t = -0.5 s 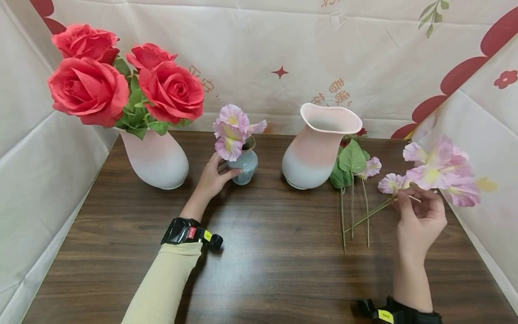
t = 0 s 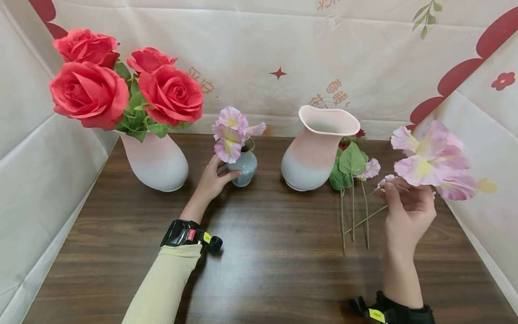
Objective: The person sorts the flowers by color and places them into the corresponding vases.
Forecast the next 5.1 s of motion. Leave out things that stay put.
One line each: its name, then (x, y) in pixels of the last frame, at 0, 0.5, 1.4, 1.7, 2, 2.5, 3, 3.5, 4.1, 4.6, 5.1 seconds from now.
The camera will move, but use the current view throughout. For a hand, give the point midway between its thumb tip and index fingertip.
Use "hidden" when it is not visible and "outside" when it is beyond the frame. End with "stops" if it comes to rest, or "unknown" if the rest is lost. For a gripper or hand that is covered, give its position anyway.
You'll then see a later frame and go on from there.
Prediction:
pink iris flower: (431, 165) (380, 140) (318, 96) (301, 94) (288, 95) (283, 102) (275, 105) (255, 127) (260, 135) stops
right hand: (399, 180) (355, 161) (299, 121) (284, 119) (276, 122) (276, 121) (269, 123) (265, 140) (271, 152) (280, 166) (308, 182)

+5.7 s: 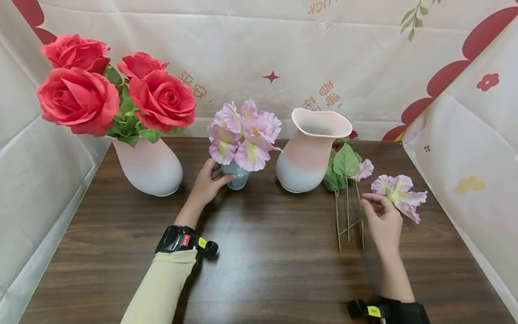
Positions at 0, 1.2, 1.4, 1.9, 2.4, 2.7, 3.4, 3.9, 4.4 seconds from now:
pink iris flower: (398, 196) (398, 196) (401, 196) (428, 195) (457, 182) (446, 177) (405, 173) (379, 167) (355, 156)
right hand: (372, 197) (389, 210) (391, 211) (404, 209) (417, 199) (403, 195) (360, 194) (340, 191) (319, 183)

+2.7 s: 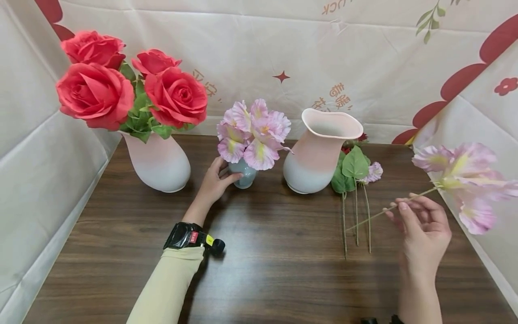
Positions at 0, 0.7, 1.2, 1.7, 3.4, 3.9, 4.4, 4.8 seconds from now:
pink iris flower: (461, 183) (418, 177) (390, 170) (366, 159) hidden (268, 137) stops
right hand: (414, 200) (369, 197) (349, 193) (328, 184) unknown

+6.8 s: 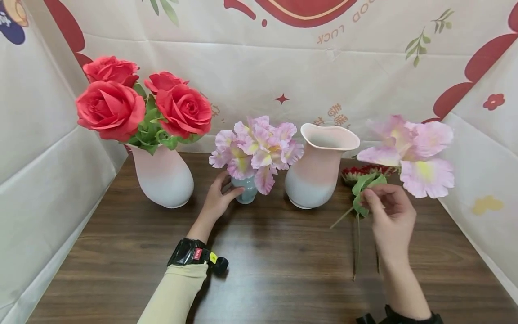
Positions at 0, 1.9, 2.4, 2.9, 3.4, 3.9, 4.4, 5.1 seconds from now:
pink iris flower: (409, 157) (301, 114) (260, 143) (269, 147) stops
left hand: (247, 178) (247, 178) (247, 179) (246, 179) (246, 179) (246, 180) (228, 191) unknown
right hand: (377, 190) (275, 139) (269, 156) (268, 164) (289, 169) (321, 174) (355, 163) unknown

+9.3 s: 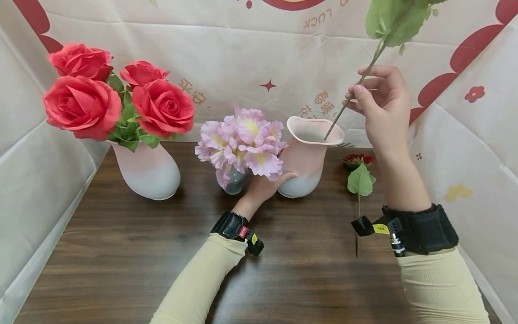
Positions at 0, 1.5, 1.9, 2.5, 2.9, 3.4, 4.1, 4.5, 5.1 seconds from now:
dark red sunflower with leaves: (394, 22) (330, 116) stops
dark red sunflower with leaves: (360, 179) (360, 179) (360, 179) (361, 179) (358, 178) (364, 170) (400, 139) (442, 105) (487, 44)
right hand: (365, 79) (379, 166) (378, 186) (366, 204) (366, 205) (371, 196) (386, 171) (402, 149) (418, 95)

